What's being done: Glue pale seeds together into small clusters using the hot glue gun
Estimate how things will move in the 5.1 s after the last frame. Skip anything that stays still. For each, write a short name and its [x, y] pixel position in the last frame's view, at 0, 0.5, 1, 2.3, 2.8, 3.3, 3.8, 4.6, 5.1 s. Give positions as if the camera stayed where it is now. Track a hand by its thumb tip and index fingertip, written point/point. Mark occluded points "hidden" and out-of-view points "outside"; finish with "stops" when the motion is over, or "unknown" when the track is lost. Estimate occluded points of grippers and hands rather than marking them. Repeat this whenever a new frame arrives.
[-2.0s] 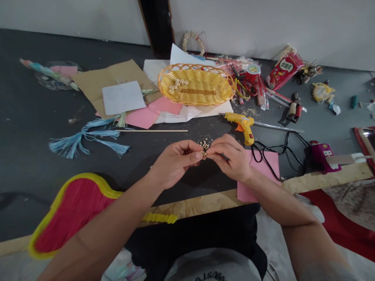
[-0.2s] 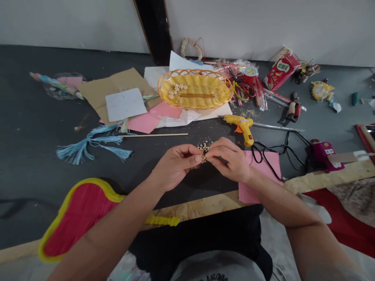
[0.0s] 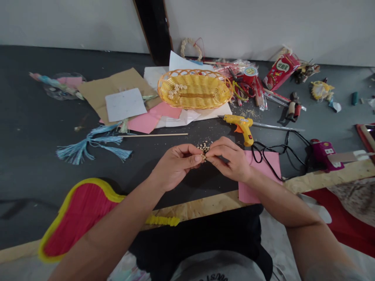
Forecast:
small pale seed cluster: [203, 158] [202, 156] [204, 158] [200, 153] [204, 160] [205, 159] [205, 158] [206, 160] [191, 142]
left hand: [205, 157]/[200, 156] [204, 156]/[197, 155] [206, 158]/[202, 158] [201, 153]/[199, 152] [207, 159]/[205, 159] [208, 159]/[204, 159] [206, 156]/[205, 161] [209, 161]/[205, 163] [193, 144]/[190, 147]
right hand: [208, 158]/[206, 158] [211, 152]/[210, 152] [208, 162]/[203, 154] [211, 160]/[203, 157] [207, 163]/[201, 156] [207, 162]/[204, 156] [206, 163]/[204, 157] [205, 164]/[204, 159] [224, 143]/[220, 135]

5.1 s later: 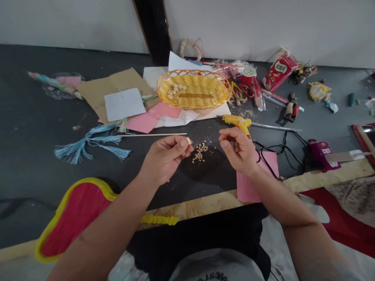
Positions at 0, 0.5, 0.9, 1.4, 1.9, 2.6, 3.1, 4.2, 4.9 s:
yellow hot glue gun: [241, 123] [241, 123] [241, 127] [258, 113] [228, 134] [225, 137] [226, 138] [226, 139] [237, 130]
small pale seed cluster: [189, 141] [191, 146] [187, 142] [188, 143] [186, 140] [188, 143] [189, 143] [188, 141] [179, 135]
left hand: [192, 143]/[188, 146] [193, 147]/[189, 153] [189, 143]/[186, 146] [189, 146]/[189, 148] [187, 141]/[185, 146] [191, 143]/[189, 148] [192, 144]/[189, 148] [191, 141]/[188, 145] [183, 136]/[181, 139]
right hand: [222, 142]/[218, 134] [246, 133]/[247, 131] [241, 133]/[248, 140] [257, 129]/[256, 124] [236, 143]/[225, 150] [234, 145]/[227, 154] [233, 145]/[229, 155] [232, 147]/[224, 156] unknown

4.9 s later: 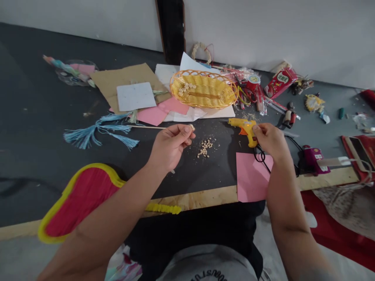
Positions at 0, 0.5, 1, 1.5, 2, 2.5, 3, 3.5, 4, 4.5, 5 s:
small pale seed cluster: [192, 128] [193, 129] [199, 135] [206, 140] [207, 143] [207, 143] [208, 144] [210, 146] [211, 146] [210, 145] [210, 148]
left hand: [197, 129]/[192, 133] [196, 130]/[193, 133] [203, 136]/[199, 141] [209, 140]/[205, 145] [210, 142]/[205, 147] [211, 142]/[206, 146] [211, 144]/[207, 147] [212, 146]/[206, 153] [211, 144]/[209, 148] [213, 146]/[208, 149] [213, 149]/[208, 153]

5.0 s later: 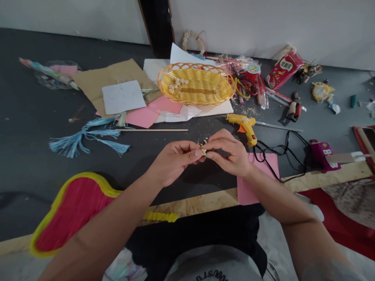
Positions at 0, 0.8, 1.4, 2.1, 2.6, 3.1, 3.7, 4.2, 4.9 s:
yellow hot glue gun: [246, 125] [246, 125] [246, 125] [245, 125] [263, 109] [241, 124] [235, 136] [232, 136] [231, 135]
small pale seed cluster: [203, 152] [205, 150] [197, 142] [195, 144] [191, 138] [189, 134] [189, 136] stops
left hand: [206, 154]/[202, 157] [204, 149]/[204, 151] [201, 144]/[197, 145] [198, 147]/[195, 148] [195, 141]/[191, 143] [190, 136]/[188, 140] [191, 137]/[189, 141] stops
right hand: [206, 154]/[203, 151] [207, 153]/[204, 149] [219, 140]/[213, 132] [245, 135]/[250, 137] [258, 126]/[258, 124] [245, 137]/[231, 139] [239, 148]/[227, 151] [236, 150]/[228, 154] [236, 150]/[231, 159]

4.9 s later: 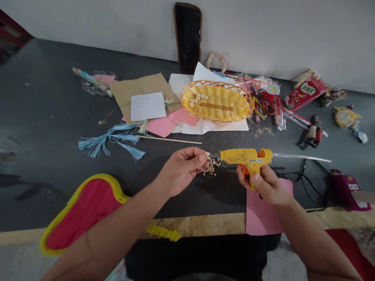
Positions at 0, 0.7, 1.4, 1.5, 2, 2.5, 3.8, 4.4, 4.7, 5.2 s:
yellow hot glue gun: [250, 159] [251, 159] [250, 160] [250, 160] [264, 144] [289, 144] [277, 148] stops
small pale seed cluster: [207, 155] [207, 155] [206, 154] [206, 154] [204, 149] [203, 148] [201, 147] [204, 149] [212, 158] [218, 167]
left hand: [209, 157]/[205, 160] [209, 157]/[205, 160] [208, 156]/[204, 159] [209, 156]/[204, 160] [207, 152]/[200, 156] [207, 154]/[200, 152] [205, 150]/[199, 153] [208, 152]/[203, 155] [215, 161]/[210, 163] [220, 169]/[215, 171]
right hand: [252, 174]/[245, 182] [252, 174]/[244, 178] [252, 174]/[241, 178] [252, 174]/[241, 177] [265, 153]/[257, 152] [287, 149]/[284, 145] [226, 163]/[215, 168] [219, 167]/[218, 170] [224, 162]/[221, 164] [222, 169]/[219, 170]

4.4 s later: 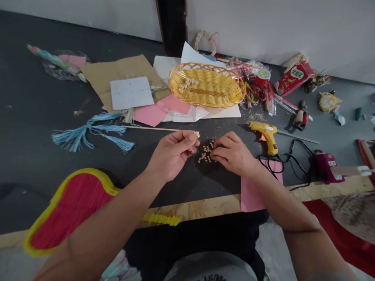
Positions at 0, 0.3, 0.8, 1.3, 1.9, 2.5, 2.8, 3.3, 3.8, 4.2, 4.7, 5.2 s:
small pale seed cluster: [197, 134] [206, 143] [212, 152] [213, 153] [212, 152] [212, 154] [212, 154] [215, 156] [213, 158] stops
left hand: [201, 137]/[196, 141] [209, 146]/[204, 149] [214, 153]/[210, 156] [215, 154]/[210, 157] [215, 154]/[210, 155] [215, 155]/[210, 157] [214, 155]/[209, 159] [215, 157]/[212, 159] [217, 157]/[211, 162] [217, 159]/[211, 161] stops
right hand: [213, 154]/[212, 157] [217, 148]/[215, 150] [216, 153]/[214, 154] [216, 154]/[216, 157] [218, 153]/[217, 154] [217, 155]/[217, 156] [214, 162]/[213, 151] [215, 161]/[212, 154] [211, 163]/[210, 156] [210, 164]/[210, 158] [216, 170]/[212, 159] [216, 163]/[212, 160]

